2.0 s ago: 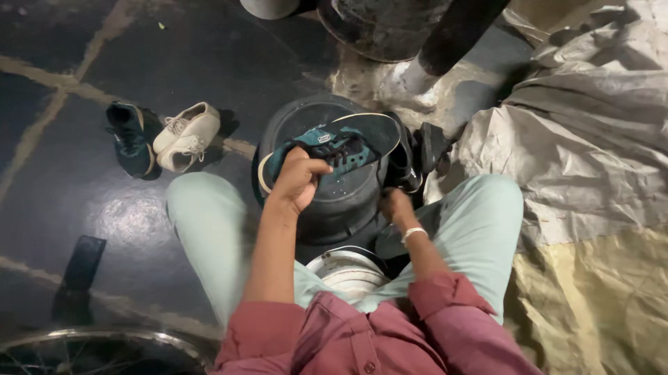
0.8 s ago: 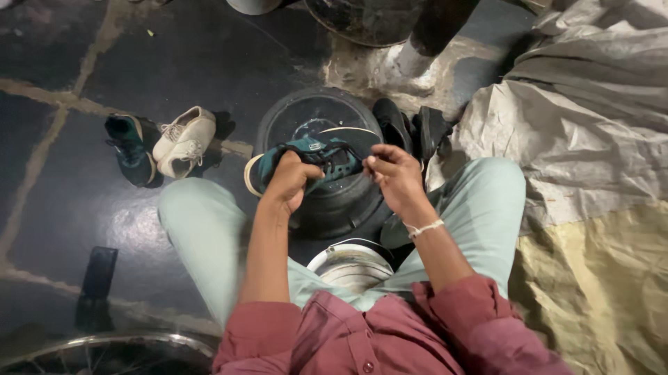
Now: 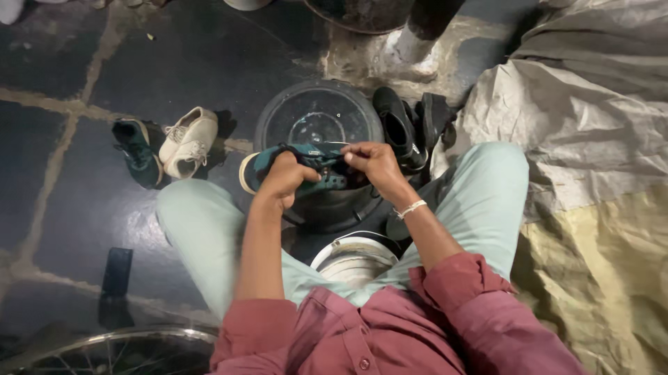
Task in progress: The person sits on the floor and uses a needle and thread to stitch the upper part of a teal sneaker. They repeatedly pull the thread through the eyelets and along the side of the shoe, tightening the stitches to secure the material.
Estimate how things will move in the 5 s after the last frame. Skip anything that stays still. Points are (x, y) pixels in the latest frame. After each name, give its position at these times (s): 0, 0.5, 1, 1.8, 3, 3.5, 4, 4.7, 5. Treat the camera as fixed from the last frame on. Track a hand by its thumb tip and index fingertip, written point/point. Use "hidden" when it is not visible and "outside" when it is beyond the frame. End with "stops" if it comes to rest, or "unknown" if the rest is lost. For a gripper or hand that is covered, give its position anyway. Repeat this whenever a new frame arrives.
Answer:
teal sneaker: (308, 168) (292, 157) (286, 138) (295, 140) (303, 141) (301, 142) (304, 145) stops
black shoelace: (336, 159) (324, 153) (319, 147) (319, 151) (323, 148) (324, 147) (324, 149) stops
left hand: (318, 176)/(314, 161) (308, 166)/(300, 146) (304, 150)/(300, 129) (308, 155)/(303, 137) (310, 160)/(308, 126) (306, 158)/(305, 131) (308, 158)/(302, 143) (313, 158)/(310, 146) (313, 158)/(307, 148)
right hand: (346, 157)/(342, 152) (339, 162)/(335, 154) (343, 154)/(331, 143) (326, 157)/(324, 159) (325, 152)/(340, 159) (333, 153)/(335, 144) (329, 169)/(330, 147) (333, 171)/(336, 152) (331, 170)/(332, 157)

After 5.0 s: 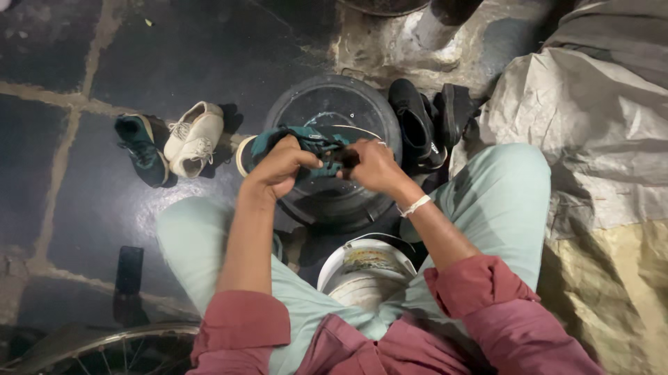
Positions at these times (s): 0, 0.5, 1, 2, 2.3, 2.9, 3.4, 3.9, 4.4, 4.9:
teal sneaker: (311, 152) (309, 155) (307, 151) (322, 138) (285, 118) (290, 115) (328, 138) (317, 141) (321, 170) (320, 173)
black shoelace: (334, 155) (334, 156) (333, 157) (339, 150) (306, 172) (345, 169) (346, 167) (350, 173) (343, 184) (334, 186)
left hand: (317, 163)/(311, 149) (321, 167)/(318, 147) (324, 171)/(315, 139) (319, 155)/(312, 130) (303, 142)/(278, 108) (305, 148)/(283, 104) (334, 168)/(319, 125) (315, 146)/(313, 131) (327, 158)/(326, 158) (302, 160)/(301, 168)
right hand: (339, 176)/(340, 159) (340, 176)/(342, 164) (340, 177)/(342, 165) (347, 162)/(343, 158) (323, 222)/(321, 218) (372, 194)/(381, 168) (352, 177)/(354, 188) (364, 188)/(361, 193) (351, 192)/(351, 198) (349, 199)/(351, 202)

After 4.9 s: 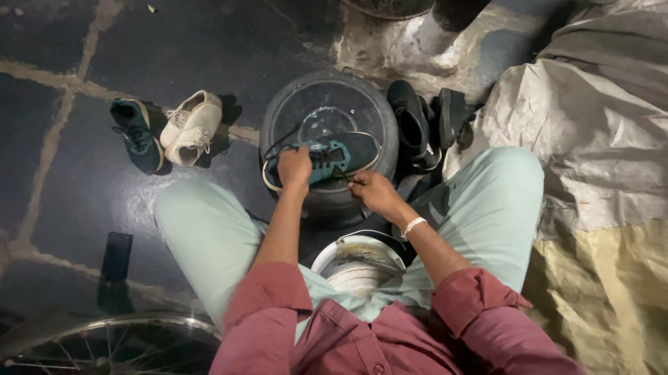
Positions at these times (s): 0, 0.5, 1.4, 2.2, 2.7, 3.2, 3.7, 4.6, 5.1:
left hand: (305, 146)/(304, 155) (303, 148)/(303, 151) (334, 183)/(331, 184) (329, 161)/(331, 160) (343, 184)/(341, 178) (334, 151)/(337, 163) (296, 146)/(286, 134) (324, 174)/(314, 136) (326, 161)/(324, 170)
right hand: (351, 185)/(352, 189) (350, 183)/(350, 184) (346, 184)/(345, 185) (361, 191)/(362, 185) (346, 168)/(346, 156) (343, 178)/(342, 161) (356, 176)/(366, 166) (352, 169)/(350, 168) (343, 181)/(343, 167)

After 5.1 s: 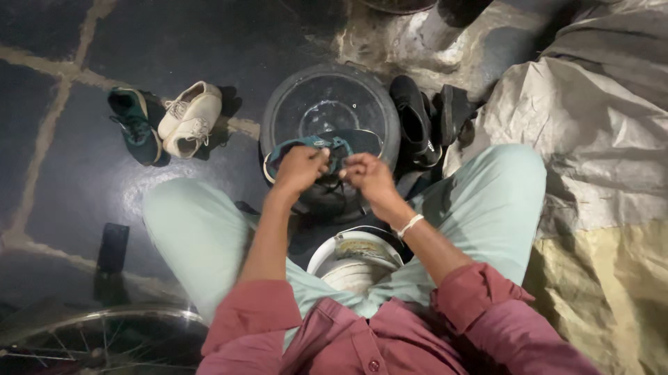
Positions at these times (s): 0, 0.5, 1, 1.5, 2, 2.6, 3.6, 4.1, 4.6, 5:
teal sneaker: (323, 157) (323, 157) (321, 155) (318, 155) (322, 154) (325, 152) (326, 153) (328, 153) (327, 154) (337, 156)
black shoelace: (334, 172) (329, 172) (340, 176) (338, 179) (344, 177) (343, 172) (343, 173) (344, 173) (342, 170) (343, 158)
left hand: (327, 155)/(325, 164) (331, 157)/(334, 152) (325, 145)/(330, 141) (329, 151)/(332, 148) (332, 154)/(330, 150) (343, 160)/(336, 153) (340, 153)/(333, 145) (338, 158)/(334, 150) (339, 149)/(331, 140) (338, 148)/(340, 150)
right hand: (344, 175)/(344, 162) (336, 197)/(329, 184) (369, 168)/(378, 162) (369, 174)/(374, 165) (348, 177)/(350, 173) (345, 171)/(347, 180) (349, 167)/(350, 174) (350, 168)/(352, 174) (350, 165)/(350, 174) (351, 157)/(350, 161)

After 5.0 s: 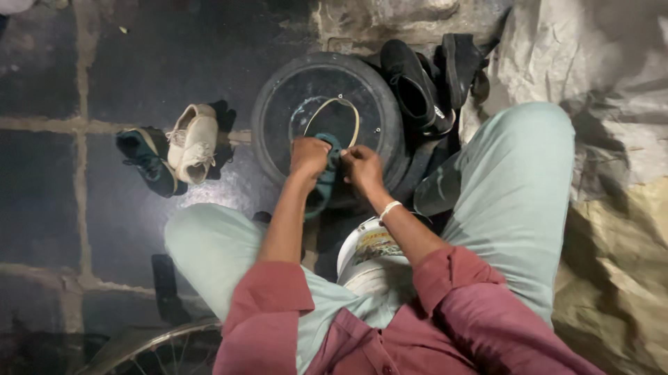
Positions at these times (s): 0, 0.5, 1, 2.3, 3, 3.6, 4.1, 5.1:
teal sneaker: (327, 156) (321, 159) (327, 161) (327, 164) (322, 169) (326, 171) (324, 176) (322, 180)
black shoelace: (335, 156) (323, 160) (331, 161) (328, 156) (334, 155) (330, 163) (329, 168) (329, 171)
left hand: (326, 148)/(330, 147) (320, 153)/(322, 148) (322, 154)/(322, 153) (321, 146)/(318, 142) (330, 158)/(329, 155) (322, 158)/(324, 154) (319, 156)/(286, 162) (317, 163)/(289, 168)
right hand: (343, 153)/(344, 156) (318, 169)/(339, 146) (337, 158)/(345, 144) (337, 148)/(348, 154) (337, 157)/(341, 158) (341, 160)/(337, 151) (337, 165)/(337, 154) (336, 171)/(332, 159)

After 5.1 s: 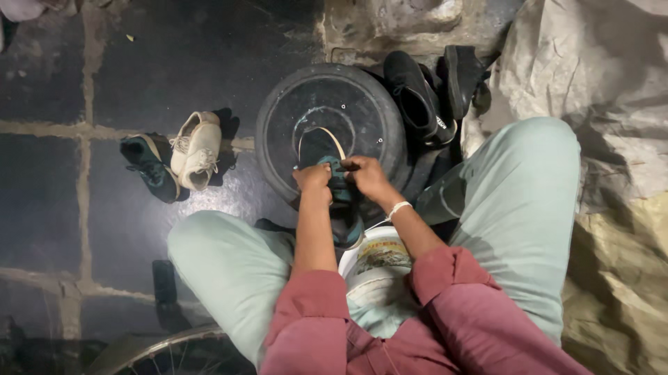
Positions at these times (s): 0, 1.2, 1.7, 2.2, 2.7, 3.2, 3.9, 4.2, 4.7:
left hand: (328, 167)/(299, 171) (329, 180)/(329, 172) (318, 172)/(319, 170) (328, 168)/(326, 166) (334, 170)/(331, 167) stops
right hand: (346, 175)/(342, 163) (331, 180)/(343, 166) (328, 179)/(347, 170) (336, 167)/(347, 169) (340, 170)/(344, 171) stops

